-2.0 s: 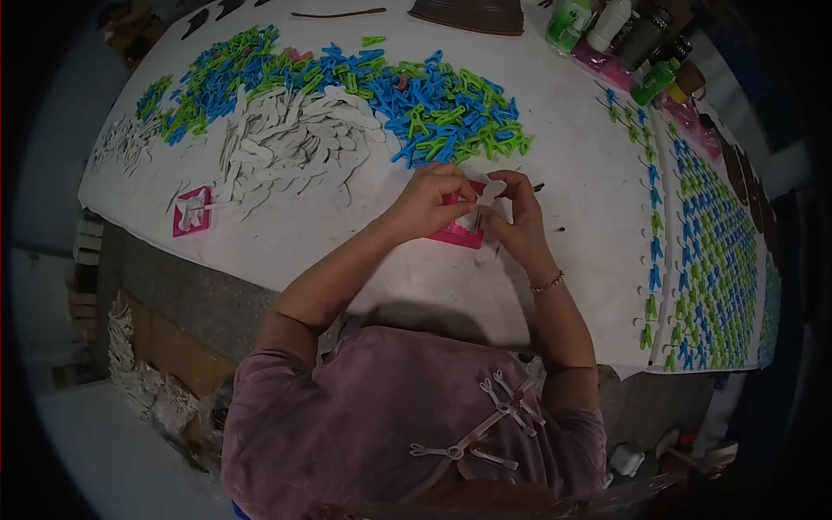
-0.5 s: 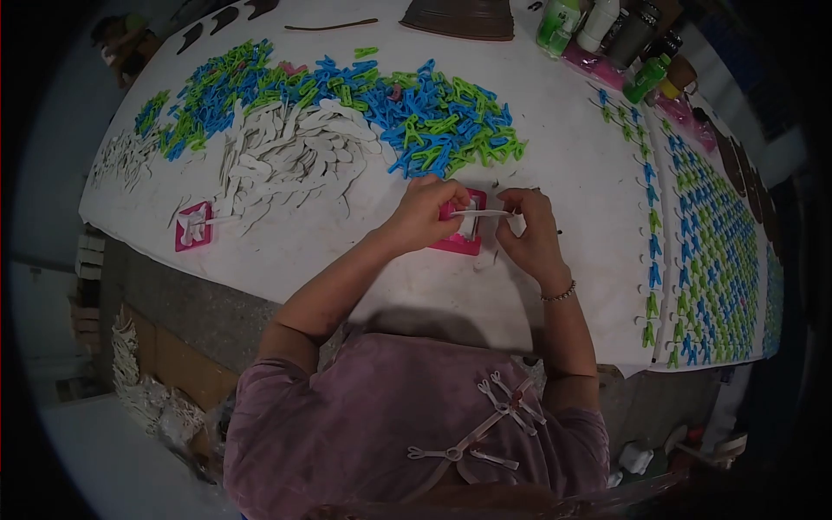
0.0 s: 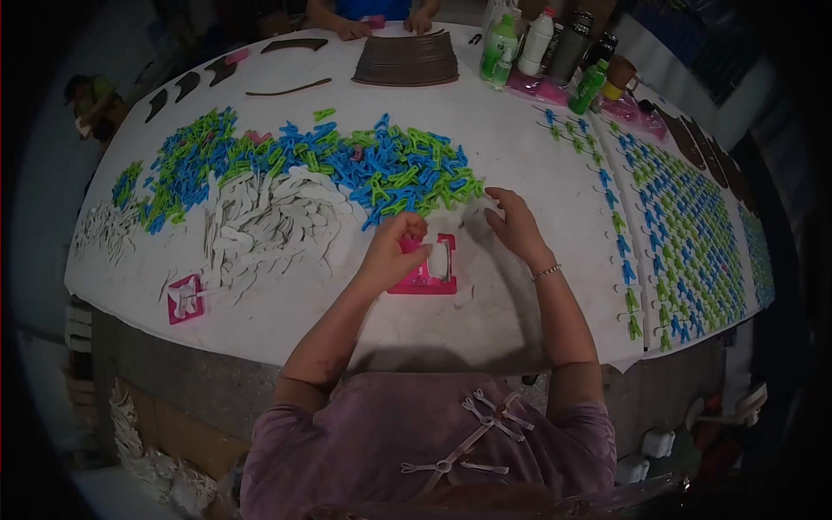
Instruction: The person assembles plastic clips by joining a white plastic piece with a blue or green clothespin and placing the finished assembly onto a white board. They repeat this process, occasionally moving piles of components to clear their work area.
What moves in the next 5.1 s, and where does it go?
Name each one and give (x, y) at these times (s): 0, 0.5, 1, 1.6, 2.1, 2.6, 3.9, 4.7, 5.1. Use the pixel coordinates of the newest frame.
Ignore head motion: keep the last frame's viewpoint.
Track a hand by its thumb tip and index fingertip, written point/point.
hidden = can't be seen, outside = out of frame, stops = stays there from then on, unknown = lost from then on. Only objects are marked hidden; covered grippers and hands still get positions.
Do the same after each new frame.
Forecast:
white oblong piece: (411, 242) (411, 223) (415, 228) (420, 234) (509, 144) (521, 117) (530, 117) stops
green clothespin: (473, 191) (472, 190) (448, 235) (436, 241) (520, 151) (526, 119) (533, 121) stops
left hand: (428, 249)/(422, 230) (411, 247)/(403, 225) (416, 253)/(406, 228) (418, 255)/(413, 227) (371, 206)/(367, 200) (373, 208)/(370, 206) (370, 209)/(368, 207) (366, 214)/(357, 211) (335, 245)/(316, 222)
right hand: (488, 215)/(488, 189) (483, 197)/(491, 190) (463, 248)/(465, 226) (449, 253)/(451, 233) (527, 152)/(519, 161) (526, 122)/(522, 122) (546, 141)/(552, 142) (541, 157)/(547, 159) (545, 167)/(550, 167)

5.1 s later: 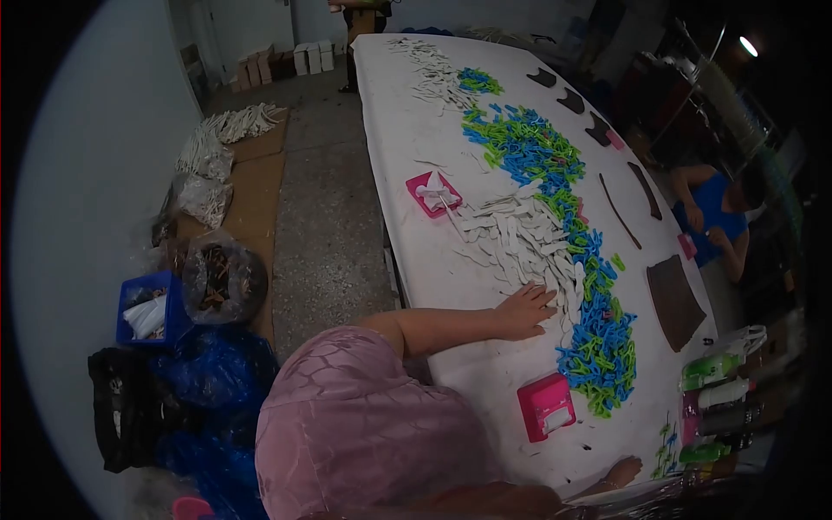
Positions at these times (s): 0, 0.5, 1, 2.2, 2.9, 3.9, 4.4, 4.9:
white oblong piece: hidden hidden (571, 339) (568, 408) (566, 423) (574, 416) (565, 413) (568, 426)
left hand: (539, 330)/(552, 308) (544, 328)/(546, 321) (567, 335)/(574, 335) (575, 400)/(577, 395) (559, 407)/(562, 403) (569, 411)/(580, 405) (559, 403)/(572, 398) (560, 413)/(573, 408)
right hand: (633, 458)/(633, 462) (619, 453)/(626, 454) (607, 434)/(614, 429) (564, 420)/(572, 415) (564, 437)/(571, 432) (563, 422)/(584, 412) (561, 430)/(575, 420) (568, 440)/(581, 430)

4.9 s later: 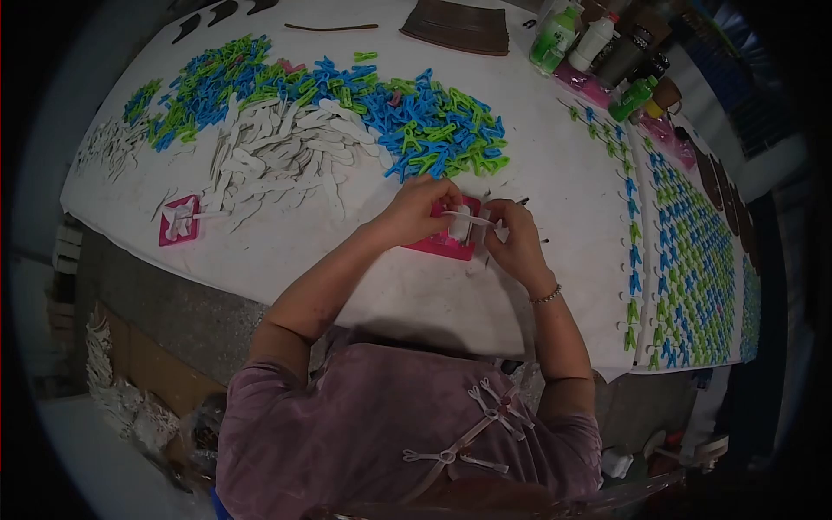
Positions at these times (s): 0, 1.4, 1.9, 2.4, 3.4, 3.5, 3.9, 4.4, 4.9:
white oblong piece: (473, 220) (438, 181) (431, 175) (437, 185) (534, 103) (534, 109) (546, 89) stops
green clothespin: hidden (516, 186) (516, 176) (467, 196) (545, 112) (543, 113) (549, 91) (556, 93) (555, 96)
left hand: (450, 219)/(455, 203) (436, 203)/(432, 173) (430, 196)/(426, 171) (431, 205)/(430, 176) (406, 155)/(401, 151) (407, 153)/(403, 153) (401, 158)/(397, 160) stops
right hand: (490, 228)/(488, 208) (528, 186)/(537, 180) (522, 193)/(526, 187) (482, 211)/(494, 202) (553, 120)/(546, 128) (552, 116)/(545, 123) (550, 94)/(547, 93) (557, 96)/(553, 94) (549, 108)/(544, 110)

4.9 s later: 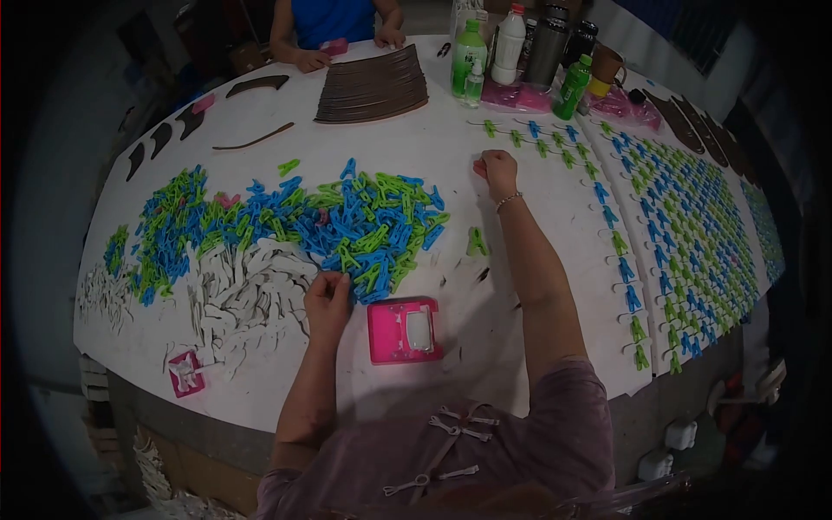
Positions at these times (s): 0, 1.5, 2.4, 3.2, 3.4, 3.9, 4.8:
white oblong piece: hidden (259, 272) (396, 331) (413, 336) (416, 334) (424, 327) (404, 331)
left hand: (345, 278)/(344, 282) (266, 269)/(265, 268) (375, 328)/(375, 321) (392, 340)/(391, 336) (395, 339)/(392, 333) (409, 335)/(406, 330) (386, 339)/(383, 324)
right hand: (484, 149)/(481, 152) (466, 275)/(469, 264) (419, 335)/(410, 327) (439, 337)/(433, 331) (442, 337)/(436, 330) (431, 330)/(421, 307) (428, 335)/(419, 319)

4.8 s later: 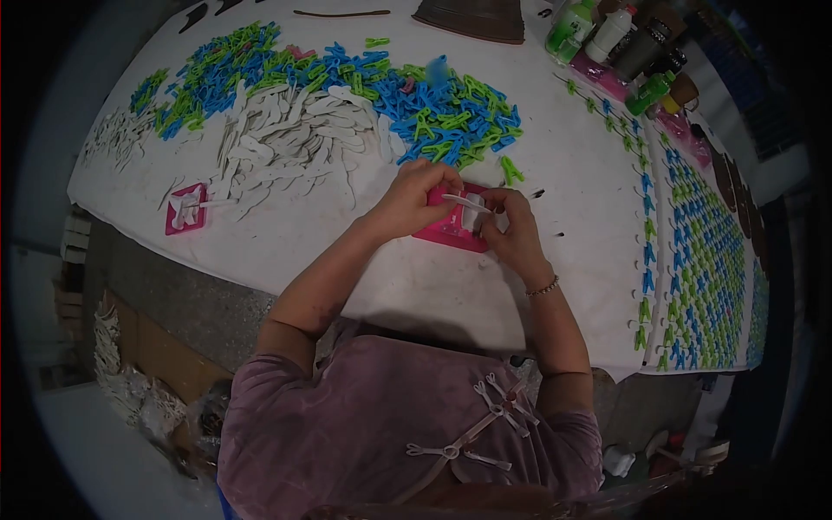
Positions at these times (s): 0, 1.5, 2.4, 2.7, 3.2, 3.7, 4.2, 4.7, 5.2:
green clothespin: (511, 170) (513, 170) (474, 186) (506, 164) (619, 161) (632, 161) (635, 162) hidden hidden
white oblong piece: (468, 203) (460, 173) (461, 176) (492, 154) (613, 156) (630, 156) (633, 157) hidden hidden
left hand: (447, 205)/(452, 187) (453, 193)/(452, 165) (456, 198)/(457, 169) (453, 183)/(450, 153) (422, 145)/(419, 141) (421, 146)/(420, 143) (421, 146)/(419, 141) (423, 152)/(418, 142) (345, 125)/(342, 115)
right hand: (488, 217)/(487, 197) (515, 186)/(530, 174) (490, 201)/(489, 182) (522, 178)/(518, 172) (623, 166)/(616, 164) (636, 166)/(631, 164) (632, 162)/(626, 162) (533, 159)/(531, 161) (522, 171)/(520, 172)

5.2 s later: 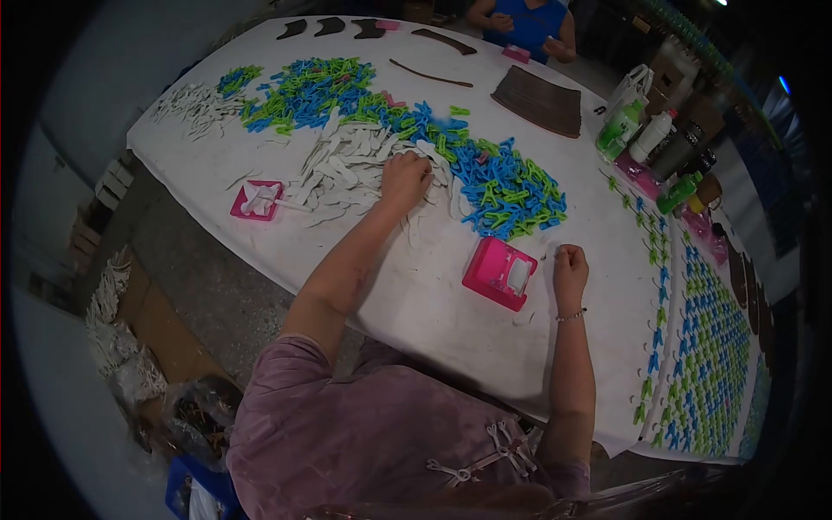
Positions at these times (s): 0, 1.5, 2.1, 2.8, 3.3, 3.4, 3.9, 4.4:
white oblong piece: hidden (517, 262) (526, 273) (542, 266) (528, 263) (525, 262) (525, 270) (538, 275)
left hand: (427, 176)/(427, 167) (501, 252)/(505, 248) (508, 267)/(509, 260) (519, 274)/(520, 268) (524, 268)/(530, 249) (521, 265)/(528, 249) (512, 270)/(518, 258) (518, 273)/(525, 262)
right hand: (561, 249)/(559, 250) (529, 275)/(530, 267) (538, 286)/(542, 280) (543, 270)/(551, 248) (524, 273)/(532, 256) (522, 272)/(530, 255) (537, 283)/(540, 269) (549, 286)/(552, 271)

